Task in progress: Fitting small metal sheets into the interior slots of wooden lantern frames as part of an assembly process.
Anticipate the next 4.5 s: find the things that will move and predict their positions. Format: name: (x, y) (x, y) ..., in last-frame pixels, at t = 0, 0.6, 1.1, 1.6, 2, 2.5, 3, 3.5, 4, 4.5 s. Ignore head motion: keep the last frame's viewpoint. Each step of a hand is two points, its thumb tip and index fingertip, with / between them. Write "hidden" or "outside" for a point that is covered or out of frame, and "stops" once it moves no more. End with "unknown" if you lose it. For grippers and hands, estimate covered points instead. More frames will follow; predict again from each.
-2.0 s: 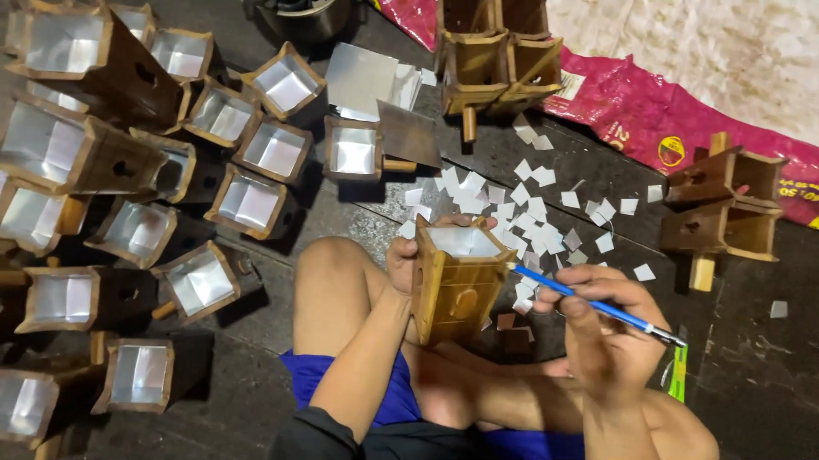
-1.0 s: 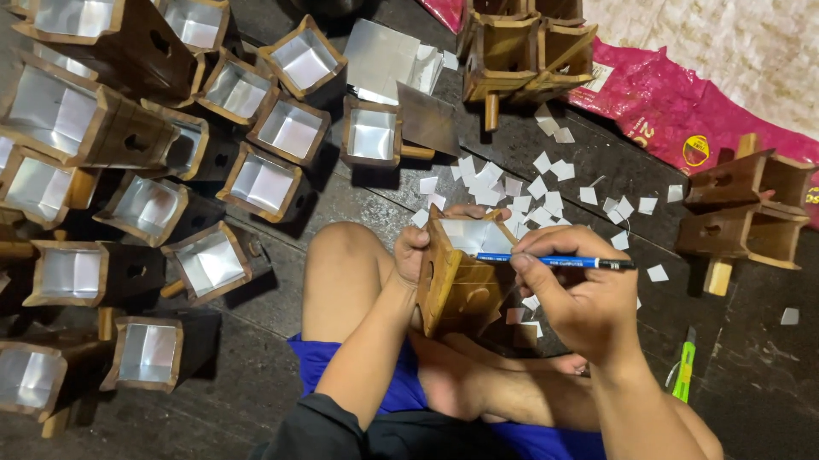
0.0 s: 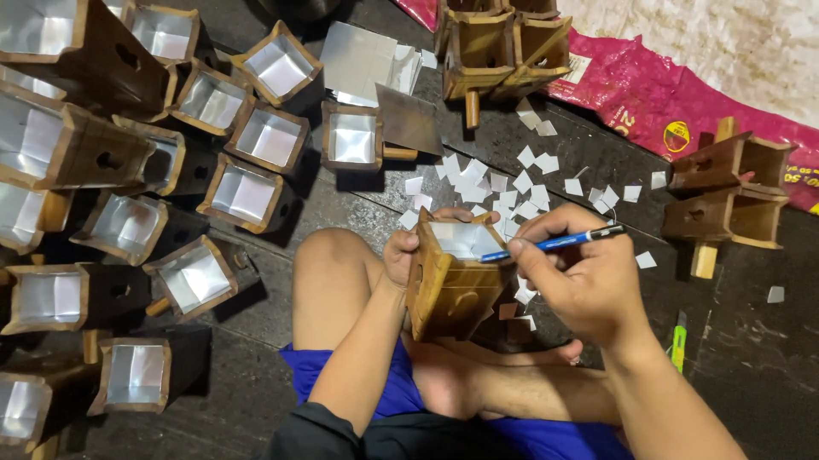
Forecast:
wooden lantern frame: (457, 277) (493, 276) (496, 256) (494, 272) (496, 272) (493, 269) (494, 268) (497, 274) (498, 281) (499, 281)
folded metal sheet liner: (465, 239) (498, 249) (496, 250) (494, 266) (496, 268) (493, 266) (493, 265) (497, 270) (497, 277) (499, 277)
blue pencil: (553, 244) (662, 263) (536, 311) hidden hidden hidden hidden hidden hidden hidden
left hand: (413, 244)/(465, 215) (466, 286)/(468, 245) (507, 296)/(483, 274) (473, 253)/(453, 235) (470, 260)/(452, 235) (466, 259)/(457, 234) (473, 251)/(457, 231) (477, 254)/(463, 236) (485, 248)/(463, 238) (482, 246)/(474, 244)
right hand: (520, 251)/(522, 251) (635, 257)/(646, 249) (548, 267)/(546, 257) (515, 276)/(530, 251) (524, 270)/(535, 258) (527, 271)/(527, 271) (505, 254)/(509, 247) (515, 252)/(513, 254) stops

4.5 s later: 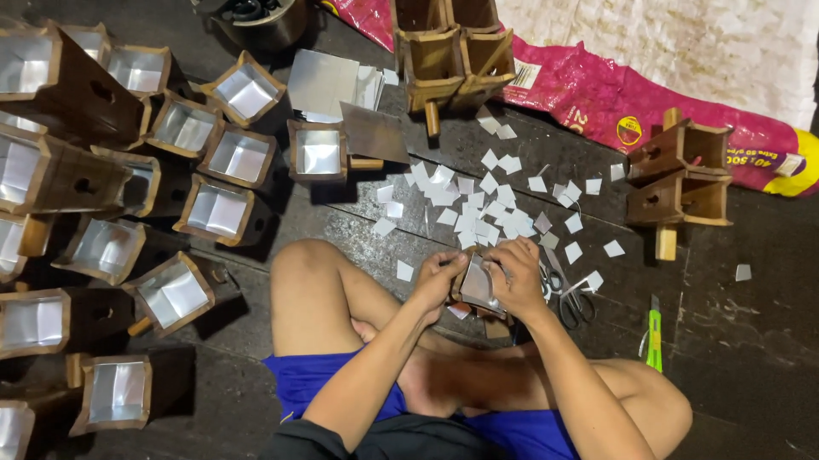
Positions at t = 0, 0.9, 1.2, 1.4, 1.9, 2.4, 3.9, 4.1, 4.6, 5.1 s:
wooden lantern frame: (480, 286) (488, 271) (485, 269) (486, 270) (491, 280) hidden hidden hidden hidden hidden
folded metal sheet liner: (480, 282) (488, 267) (485, 267) (486, 267) (517, 273) (530, 282) (562, 286) (569, 284) (563, 273) (528, 254)
left hand: (462, 255)/(456, 256) (465, 267)/(486, 242) (464, 268)/(478, 246) (463, 268)/(475, 245) (507, 295)/(504, 237) (511, 283)/(542, 233) (553, 292)/(556, 282) (559, 289)/(563, 282) (550, 281)/(557, 276) (520, 287)/(516, 260)
right hand: (488, 257)/(484, 260) (509, 270)/(513, 270) (503, 263)/(512, 261) (505, 262)/(507, 258) (537, 255)/(542, 253) (526, 297)/(539, 286) (566, 304)/(581, 269) (576, 299)/(583, 263) (570, 277)/(573, 246) (566, 263)/(570, 231)

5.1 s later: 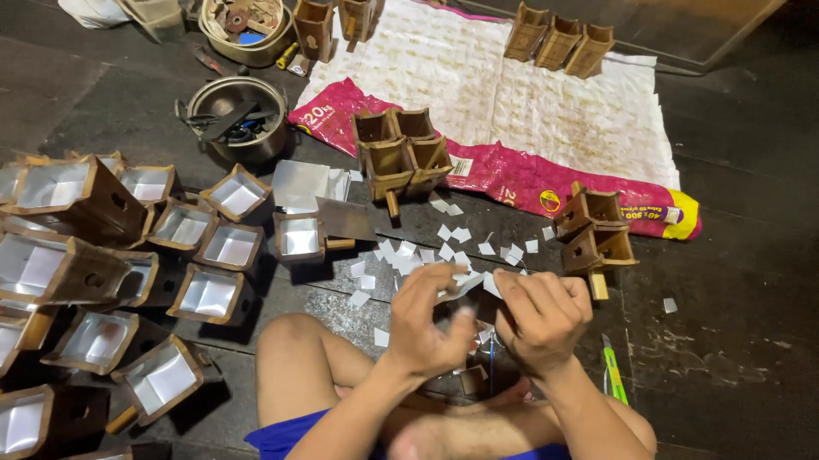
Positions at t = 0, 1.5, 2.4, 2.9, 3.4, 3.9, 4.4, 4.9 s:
folded metal sheet liner: (468, 289) (493, 308) (502, 304) (511, 313) (508, 313) (495, 322) (495, 320) (501, 316)
left hand: (465, 313)/(458, 292) (485, 322)/(492, 280) (467, 291)/(463, 279) (505, 321)/(499, 309) (488, 323)/(498, 317) (483, 322)/(489, 309) (480, 328)/(486, 310) (455, 313)/(455, 295)
right hand: (500, 295)/(496, 269) (508, 321)/(512, 292) (510, 334)/(534, 285) (518, 334)/(526, 299) (514, 327)/(520, 299) (495, 336)/(500, 321) (493, 335)/(493, 324) (553, 356)/(529, 315)

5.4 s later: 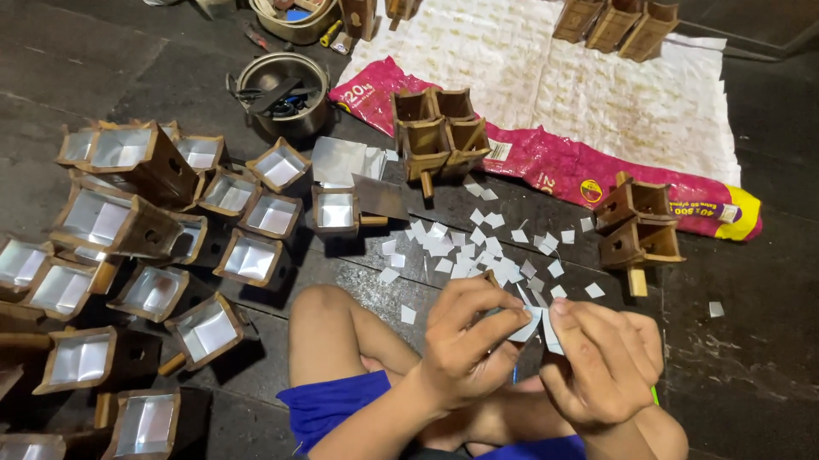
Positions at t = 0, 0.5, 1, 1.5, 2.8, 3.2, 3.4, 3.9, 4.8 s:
folded metal sheet liner: (535, 325) (532, 314) (528, 310) (520, 304) (515, 296) (528, 296) (535, 304) (536, 305) (503, 271)
left hand: (514, 338)/(526, 317) (525, 321)/(521, 311) (517, 312)/(521, 305) (512, 314)/(515, 305) (493, 275)/(503, 268) (502, 272)/(505, 242) (498, 266)/(524, 252) (506, 275)/(521, 264) (500, 274)/(480, 260)
right hand: (547, 346)/(554, 308) (537, 327)/(540, 297) (536, 321)/(533, 294) (518, 311)/(525, 289) (557, 282)/(536, 299) (566, 286)/(552, 276) (583, 278)/(559, 286) (573, 304)/(572, 277) (556, 301)/(538, 293)

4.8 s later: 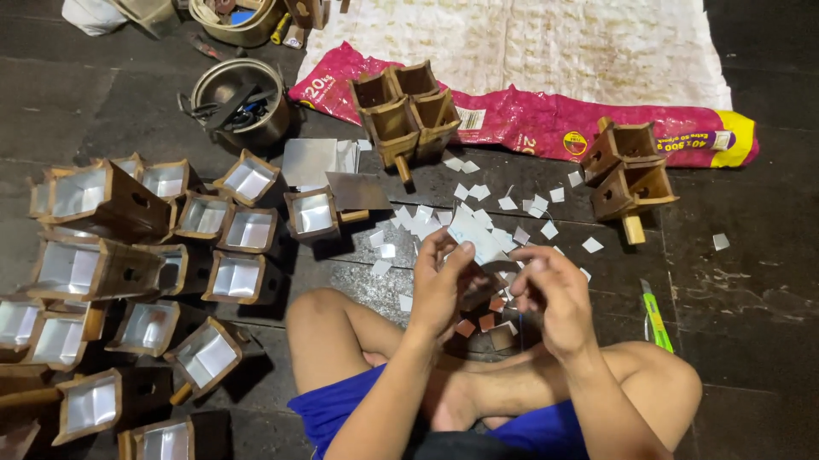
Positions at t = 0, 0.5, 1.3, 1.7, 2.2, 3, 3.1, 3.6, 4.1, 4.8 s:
folded metal sheet liner: (476, 239) (489, 248) (442, 245) (440, 243) (453, 237) (482, 251) (481, 251) (489, 254) (493, 255) (498, 256)
large black-handled scissors: hidden hidden (552, 283) (557, 288) (587, 283) (533, 344) (532, 344) (536, 349) stops
left hand: (470, 244)/(453, 231) (513, 278)/(449, 223) (453, 271)/(421, 217) (445, 252)/(412, 213) (471, 264)/(422, 210) (497, 281)/(456, 219) (497, 281)/(456, 219) (501, 283)/(464, 219) (505, 285)/(471, 221) (508, 285)/(472, 220)
right hand: (532, 261)/(515, 255) (523, 269)/(519, 275) (555, 295)/(565, 278) (572, 311)/(582, 288) (592, 312)/(613, 307) (530, 399)/(515, 373) (529, 400)/(513, 369) (536, 402)/(516, 376) (536, 398)/(515, 373) (531, 396)/(528, 394)

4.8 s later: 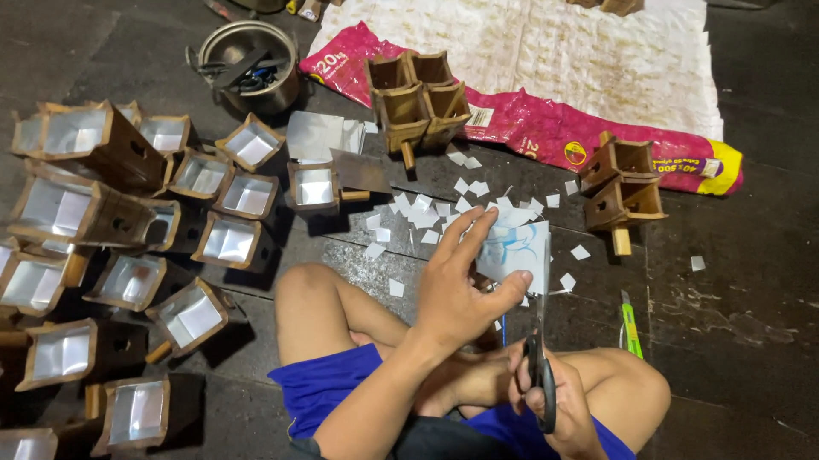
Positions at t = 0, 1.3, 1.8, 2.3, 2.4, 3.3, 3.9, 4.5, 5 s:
wooden lantern frame: (475, 260) (475, 260) (475, 260) (475, 260) (475, 260) (475, 260) (475, 260) (448, 257) (436, 252)
folded metal sheet liner: (516, 252) (525, 254) (530, 261) (527, 262) (515, 259) (433, 257) (483, 349) (603, 315) (589, 315)
large black-handled scissors: (539, 348) (551, 346) (554, 330) (555, 327) (586, 323) (539, 304) stops
left hand: (522, 281)/(493, 214) (537, 284)/(507, 214) (540, 294)/(515, 222) (538, 293)/(512, 222) (529, 286)/(499, 221) (399, 236)/(447, 236) (467, 312)/(492, 325) (461, 298)/(434, 241) (450, 303)/(426, 253)
right hand: (530, 392)/(524, 391) (534, 377)/(531, 387) (542, 374)/(531, 385) (543, 368)/(535, 377) (573, 354)/(547, 368) (545, 317)/(554, 315) (476, 394)/(482, 316) (583, 340)/(636, 302) (572, 340)/(618, 302)

